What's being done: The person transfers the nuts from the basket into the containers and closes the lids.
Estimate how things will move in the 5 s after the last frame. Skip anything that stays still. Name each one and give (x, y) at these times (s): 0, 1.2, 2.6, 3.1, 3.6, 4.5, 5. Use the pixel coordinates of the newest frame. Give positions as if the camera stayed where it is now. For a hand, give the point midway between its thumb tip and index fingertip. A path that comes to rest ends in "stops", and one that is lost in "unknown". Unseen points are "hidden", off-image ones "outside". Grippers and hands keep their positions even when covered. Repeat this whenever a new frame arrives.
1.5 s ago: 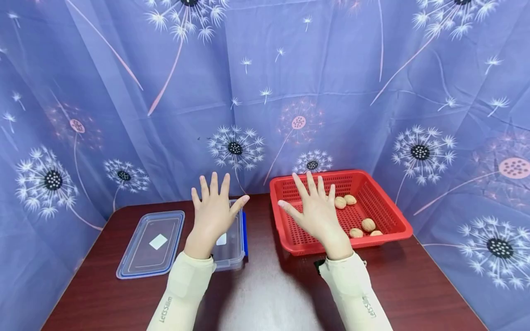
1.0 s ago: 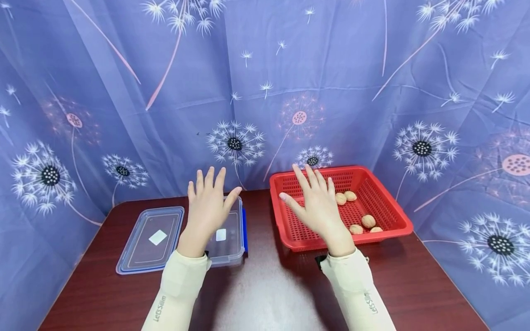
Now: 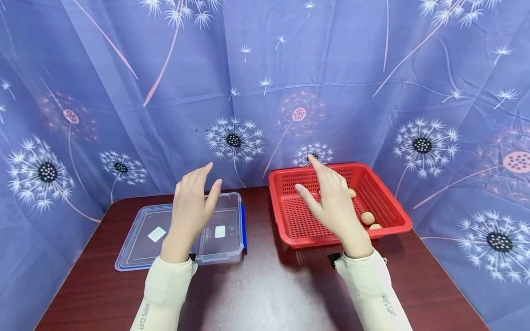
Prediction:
left hand: (219, 173) (181, 188) (194, 219) unknown
right hand: (306, 171) (328, 181) (343, 151) (335, 150) (325, 169) (326, 192) (327, 193)

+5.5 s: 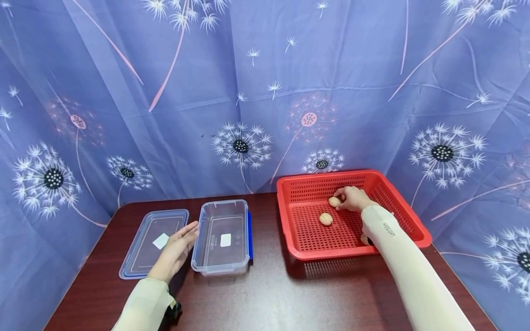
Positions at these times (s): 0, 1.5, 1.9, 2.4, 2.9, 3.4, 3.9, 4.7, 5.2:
light brown walnut: (335, 201) (327, 189) (316, 185) (300, 175) (274, 169) (246, 171) (228, 185) (221, 219) (222, 229)
right hand: (337, 203) (330, 190) (319, 185) (302, 177) (278, 170) (248, 172) (230, 186) (224, 219) (224, 228)

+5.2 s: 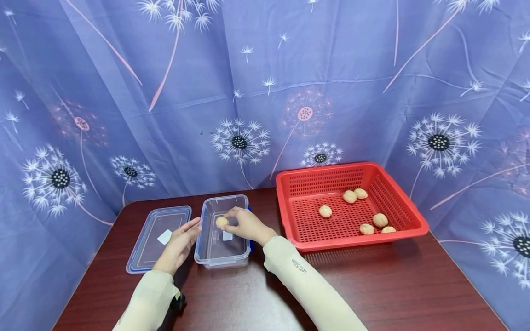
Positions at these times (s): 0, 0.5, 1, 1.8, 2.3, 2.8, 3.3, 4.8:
light brown walnut: (222, 222) (217, 253) stops
light brown walnut: (325, 211) (325, 211) (325, 211) (325, 211) (325, 211) (325, 211) (325, 211) (318, 197)
right hand: (225, 223) (220, 219) (222, 205) (277, 159) (317, 160) (326, 171) (323, 192) (319, 199)

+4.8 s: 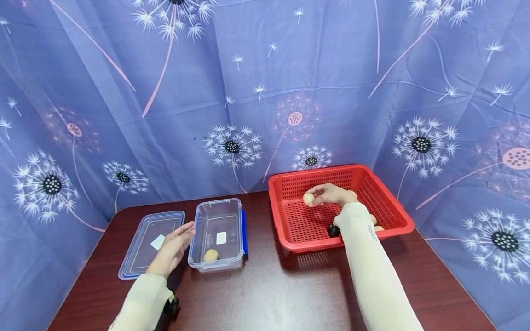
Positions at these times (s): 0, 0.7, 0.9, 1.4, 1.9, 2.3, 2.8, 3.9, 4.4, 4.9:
light brown walnut: (309, 198) (304, 191) (302, 188) (294, 182) (283, 180) (273, 180) (259, 183) (226, 204) (223, 214) (225, 231)
right hand: (311, 201) (306, 192) (304, 188) (296, 183) (285, 182) (275, 182) (260, 185) (228, 207) (225, 217) (223, 221)

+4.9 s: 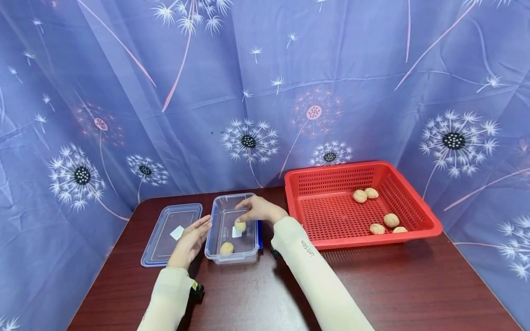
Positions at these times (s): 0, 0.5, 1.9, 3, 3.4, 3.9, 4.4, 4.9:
right hand: (239, 216) (239, 213) (283, 179) (346, 164) (358, 174) (361, 189) (364, 197) (359, 199)

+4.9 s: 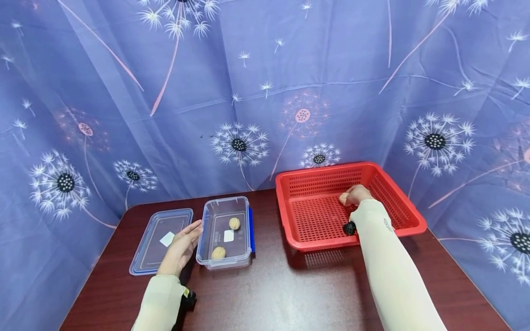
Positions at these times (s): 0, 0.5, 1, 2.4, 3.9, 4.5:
light brown walnut: (344, 198) (337, 192) (328, 183) (305, 176) (228, 213) (219, 243)
right hand: (349, 200) (340, 193) (332, 183) (308, 177) (231, 215) (231, 227)

